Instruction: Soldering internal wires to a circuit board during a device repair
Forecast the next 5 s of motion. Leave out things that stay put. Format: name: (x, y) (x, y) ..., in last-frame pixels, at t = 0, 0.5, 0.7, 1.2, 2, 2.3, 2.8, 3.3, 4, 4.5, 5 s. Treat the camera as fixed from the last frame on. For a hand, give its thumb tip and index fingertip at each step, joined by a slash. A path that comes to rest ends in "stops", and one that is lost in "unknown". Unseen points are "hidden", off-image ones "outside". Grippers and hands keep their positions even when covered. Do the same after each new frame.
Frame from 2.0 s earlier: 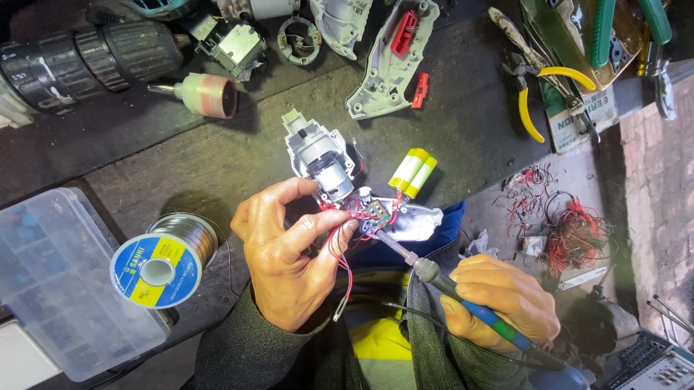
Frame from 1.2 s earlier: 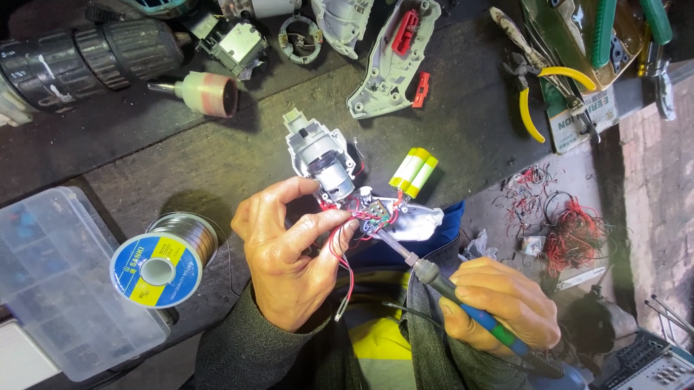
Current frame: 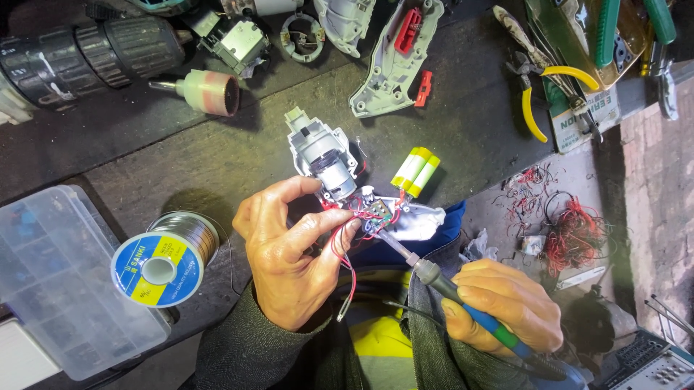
soldering iron with blue and green handle: (461, 297) (460, 297) (460, 297) (461, 299) (481, 312) (485, 312) (484, 310) (491, 310) (509, 316) (559, 307) (609, 292)
left hand: (355, 218)/(348, 215) (354, 218)/(348, 215) (355, 217)/(348, 214) (355, 217)/(348, 215) (358, 216)/(352, 212) (359, 218)/(352, 213) (363, 221)/(352, 214) (363, 234)/(356, 213) (363, 219)/(359, 214) (251, 289)/(242, 254) (545, 146)/(560, 143)
right hand: (443, 302)/(465, 289) (442, 303)/(463, 288) (441, 303)/(463, 288) (444, 304)/(464, 290) (476, 331)/(494, 312) (480, 327)/(496, 312) (481, 325)/(497, 309) (492, 322)/(504, 309) (512, 326)/(521, 312) (564, 317)/(570, 307) (630, 333)/(613, 304)

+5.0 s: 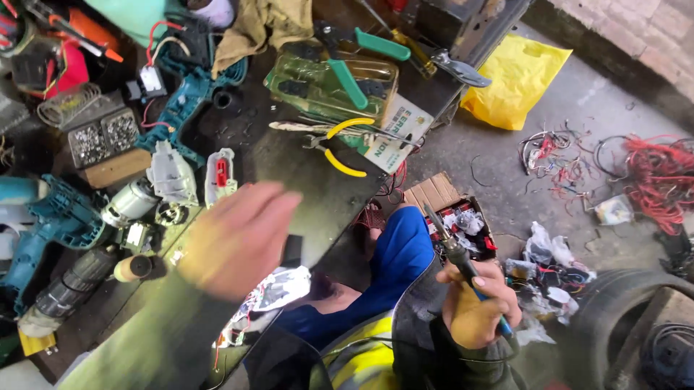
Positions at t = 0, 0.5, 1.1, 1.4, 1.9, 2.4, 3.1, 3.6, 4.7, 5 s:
soldering iron with blue and green handle: (468, 273) (488, 264) (458, 257) (458, 238) (362, 334) (383, 323) (362, 333) (287, 303) (230, 292) (229, 287)
metal tweezers: hidden (330, 131) (279, 104) (292, 195) (320, 389) (221, 371) (224, 349) (202, 354) (220, 342) (224, 339)
left hand: (279, 209)/(295, 200) (296, 135)/(309, 128) (231, 134)/(235, 113) (232, 232)/(251, 232) outside/(303, 387) (222, 383)/(214, 361) (225, 359)/(218, 353) (207, 349)/(203, 342) (223, 344)/(217, 342) (228, 342)/(221, 339)
right hand: (503, 306)/(478, 283) (525, 298)/(498, 279) (487, 285)/(469, 272) (489, 294)/(466, 254) (350, 371)/(375, 361) (408, 355)/(390, 339) (378, 369)/(369, 341) (277, 334)/(279, 320) (225, 297)/(213, 299) (223, 299)/(214, 294)

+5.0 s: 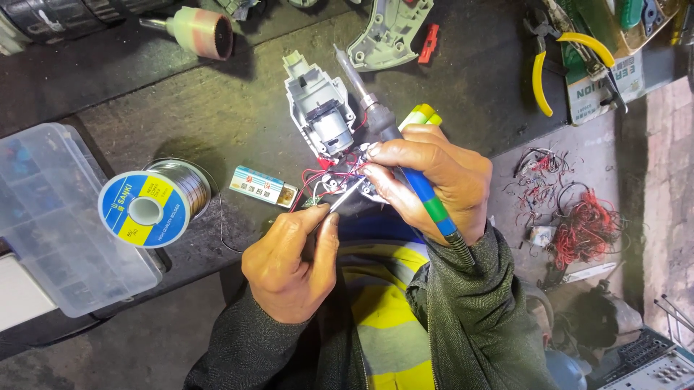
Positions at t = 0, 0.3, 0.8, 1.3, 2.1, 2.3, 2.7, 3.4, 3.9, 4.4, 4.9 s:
soldering iron with blue and green handle: (398, 155) (400, 155) (397, 155) (398, 155) (396, 153) (396, 156) (396, 154) (395, 155) (397, 153) (397, 156) (474, 194)
metal tweezers: (329, 211) (327, 215) (294, 251) (290, 253) (258, 279) (340, 267) (319, 232) (315, 224) (313, 217) stops
left hand: (329, 216)/(326, 210) (323, 221)/(324, 215) (301, 250)/(285, 242) (295, 260)/(276, 260) (274, 275)/(265, 268) (348, 266)/(343, 254) (333, 227)/(317, 221) (331, 218)/(319, 212) (324, 213)/(319, 211) (324, 216)/(320, 208) (325, 212)/(321, 205)
right hand: (363, 163)/(378, 153) (364, 162)/(379, 153) (365, 164)/(381, 153) (367, 165)/(382, 151) (368, 163)/(379, 152) (370, 161)/(379, 152) (370, 164)/(378, 154) (368, 162)/(379, 154) (369, 162)/(379, 155) (368, 162)/(379, 157) (455, 221)/(458, 205)

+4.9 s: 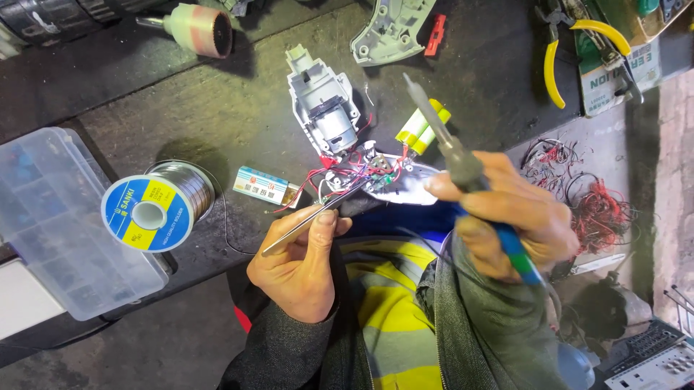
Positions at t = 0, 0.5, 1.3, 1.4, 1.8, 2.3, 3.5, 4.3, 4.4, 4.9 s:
soldering iron with blue and green handle: (479, 195) (503, 260) (471, 263) (471, 262) (468, 263) (470, 259) (466, 260) (490, 276) (504, 286) (476, 258)
right hand: (460, 223)/(463, 207) (495, 271)/(490, 245) (437, 255)/(447, 248) (435, 247)/(443, 248) (432, 250)/(443, 248) (435, 245)/(443, 243) (432, 238)/(438, 246) (451, 277)/(469, 260) (466, 290)/(487, 267) (441, 245)/(452, 240)

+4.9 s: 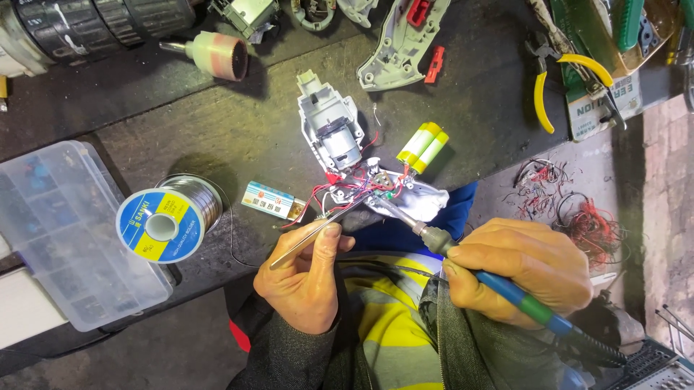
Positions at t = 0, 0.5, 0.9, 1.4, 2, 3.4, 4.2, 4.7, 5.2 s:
soldering iron with blue and green handle: (475, 269) (470, 268) (467, 267) (467, 267) (467, 272) (510, 285) (475, 279) (465, 271) (464, 272)
right hand: (442, 257)/(452, 251) (439, 256)/(446, 250) (438, 256)/(446, 250) (437, 259)/(446, 251) (436, 263)/(446, 253) (496, 301)/(511, 279) (449, 276)/(460, 264) (441, 268)/(452, 257) (439, 268)/(452, 256)

